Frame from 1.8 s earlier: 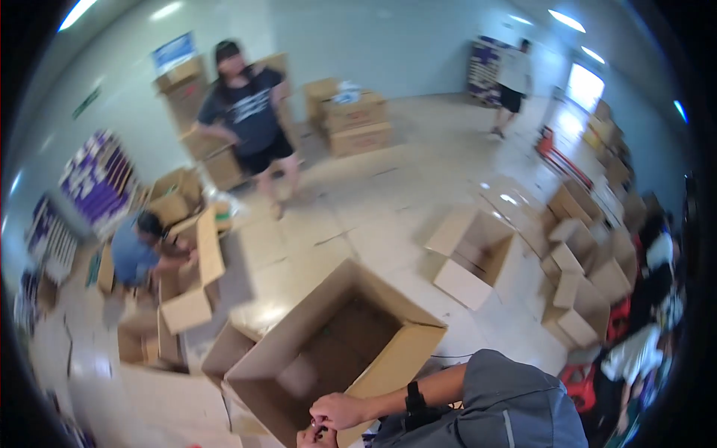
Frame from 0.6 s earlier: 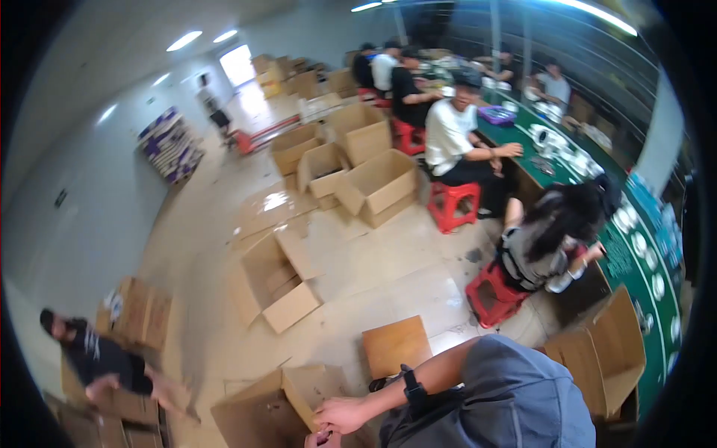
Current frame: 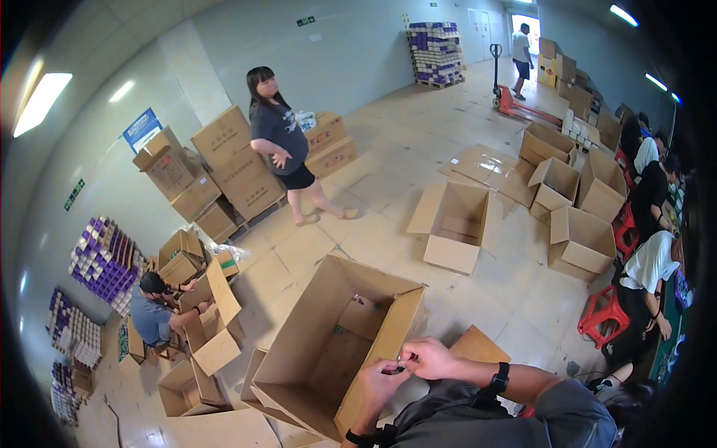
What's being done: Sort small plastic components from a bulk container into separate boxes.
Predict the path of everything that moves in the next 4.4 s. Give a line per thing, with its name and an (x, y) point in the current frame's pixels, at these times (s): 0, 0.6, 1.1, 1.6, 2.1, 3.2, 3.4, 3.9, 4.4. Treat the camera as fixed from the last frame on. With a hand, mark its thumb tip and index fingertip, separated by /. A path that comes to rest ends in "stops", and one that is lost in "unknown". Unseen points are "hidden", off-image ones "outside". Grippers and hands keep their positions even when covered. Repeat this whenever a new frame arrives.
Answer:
small green circuit board: (397, 368) (392, 371) (384, 372) (393, 369) (395, 369) (378, 371) (385, 370) (374, 379) (338, 377)
left hand: (410, 368)/(400, 363) (407, 369)/(394, 368) (399, 369)/(387, 369) (397, 373)/(385, 370) (404, 372)/(391, 368) (384, 370)/(373, 368) (388, 371)/(376, 368) (381, 379)/(368, 379) (344, 376)/(334, 378)
right hand: (404, 362)/(409, 358) (398, 365)/(403, 360) (396, 358)/(401, 355) (396, 360)/(401, 355) (400, 362)/(403, 357) (385, 362)/(389, 358) (387, 370)/(392, 364) (376, 370)/(379, 365) (335, 369)/(338, 363)

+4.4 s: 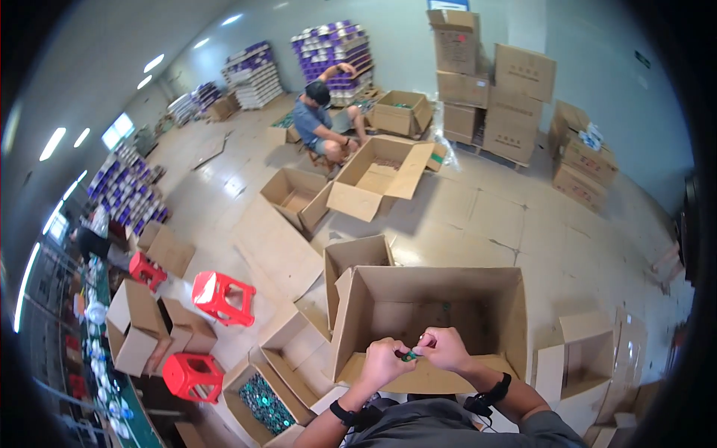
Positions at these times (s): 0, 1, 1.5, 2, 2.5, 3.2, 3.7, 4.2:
small green circuit board: (409, 355) (348, 384) outside hidden hidden hidden hidden hidden
left hand: (413, 361)/(406, 352) (354, 385)/(342, 385) outside (266, 430)/(273, 434) (282, 437)/(287, 436) outside outside outside
right hand: (416, 348)/(423, 348) (450, 331)/(454, 327) (421, 331)/(423, 328) (394, 353)/(396, 350) (377, 376)/(380, 377) (378, 345)/(381, 340) (492, 344)/(499, 334) (486, 338)/(488, 339)

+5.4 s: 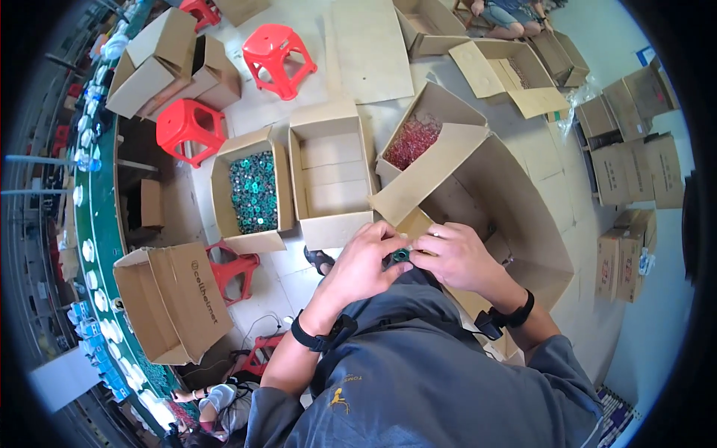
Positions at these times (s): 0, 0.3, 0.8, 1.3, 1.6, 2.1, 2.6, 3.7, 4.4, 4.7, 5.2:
small green circuit board: (400, 255) (408, 248) (416, 245) (412, 241) (407, 237) (403, 240) (397, 241) (325, 231) (265, 217) (255, 219) (250, 216)
left hand: (404, 269)/(407, 244) (409, 260)/(406, 242) (422, 256)/(416, 239) (417, 248)/(408, 239) (412, 244)/(407, 230) (407, 249)/(400, 234) (401, 251)/(394, 236) (333, 241)/(325, 228) (269, 222)/(263, 207) (260, 221)/(254, 209) (254, 222)/(247, 211)
right hand: (424, 263)/(421, 259) (426, 256)/(428, 253) (426, 244)/(435, 244) (422, 232)/(433, 234) (413, 234)/(425, 234) (410, 236)/(420, 237) (407, 231)/(415, 232) (331, 228)/(337, 234) (271, 198)/(283, 205) (253, 210)/(265, 212) (251, 198)/(260, 202)

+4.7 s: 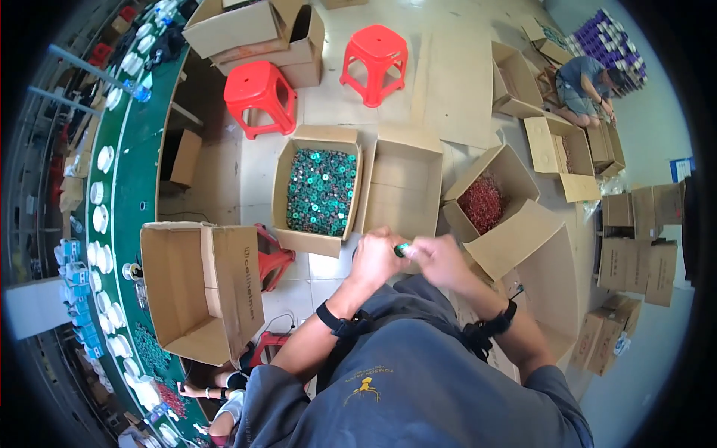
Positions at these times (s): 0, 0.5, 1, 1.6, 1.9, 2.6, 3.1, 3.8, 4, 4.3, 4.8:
small green circuit board: (401, 250) (397, 245) (387, 238) (391, 247) (380, 247) hidden hidden hidden hidden hidden hidden
small green circuit board: hidden hidden hidden hidden hidden (521, 288) (521, 288) (521, 288) (521, 288) (521, 288) (528, 312)
large open cardboard box: (524, 280) (524, 280) (524, 280) (524, 280) (524, 280) (524, 280) (524, 280) (510, 302) (521, 299) (524, 300) (511, 300)
left hand: (404, 252)/(401, 238) (400, 252)/(395, 239) (396, 247)/(388, 228) (396, 255)/(392, 238) (384, 253)/(381, 237) (395, 261)/(390, 246) (356, 266)/(349, 262) (473, 313)/(480, 311) (469, 315)/(475, 314) (470, 319)/(479, 316) (469, 256)/(475, 242)
right hand: (409, 242)/(416, 247) (412, 230)/(413, 235) (406, 232)/(412, 232) (398, 235)/(404, 237) (423, 222)/(430, 223) (440, 271)/(438, 271) (487, 231)/(488, 232) (480, 340)/(469, 350) (499, 315)/(506, 311) (513, 296)/(516, 295) (515, 320)/(505, 324)

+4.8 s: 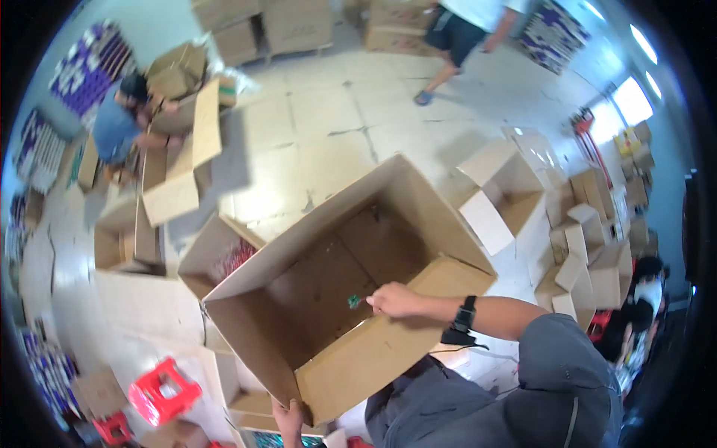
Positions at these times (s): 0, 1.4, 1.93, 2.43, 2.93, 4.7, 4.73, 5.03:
small green circuit board: (353, 301) (495, 293) (473, 320) (419, 358) (357, 391) outside outside outside
large open cardboard box: (345, 286) (408, 131) (386, 149) (358, 164) stops
left hand: (295, 400)/(279, 387) (341, 124)/(334, 113) (345, 181)/(338, 168) (443, 331)/(447, 316) (363, 396)/(363, 394) outside outside outside
right hand: (370, 302)/(378, 311) (496, 319)/(491, 329) (465, 333)/(471, 337) (450, 338)/(456, 341) (435, 359)/(434, 354) outside outside outside

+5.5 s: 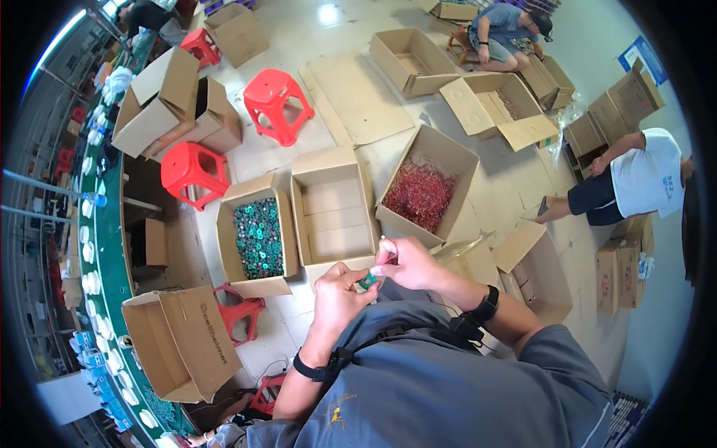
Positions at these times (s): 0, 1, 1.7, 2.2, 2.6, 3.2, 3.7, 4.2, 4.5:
small green circuit board: (367, 280) (368, 281) (369, 287) (325, 285) hidden hidden hidden hidden hidden
small wooden stool: (409, 371) (409, 371) (409, 371) (409, 371) (409, 371) (409, 371) (403, 366) (399, 373) (410, 391)
left hand: (373, 286)/(366, 270) (376, 286)/(368, 275) (378, 289)/(370, 278) (331, 287)/(319, 282) (295, 273)/(294, 275) (269, 272)/(270, 276) (267, 290)/(267, 294) (265, 314)/(265, 320) (257, 316)/(260, 321)
right hand: (371, 277)/(378, 273) (381, 271)/(385, 268) (380, 281)/(388, 276) (413, 255)/(419, 251) (410, 283)/(416, 282) (412, 271)/(413, 273) (375, 347)/(376, 348) (381, 380)/(386, 373) (392, 393)/(407, 394)

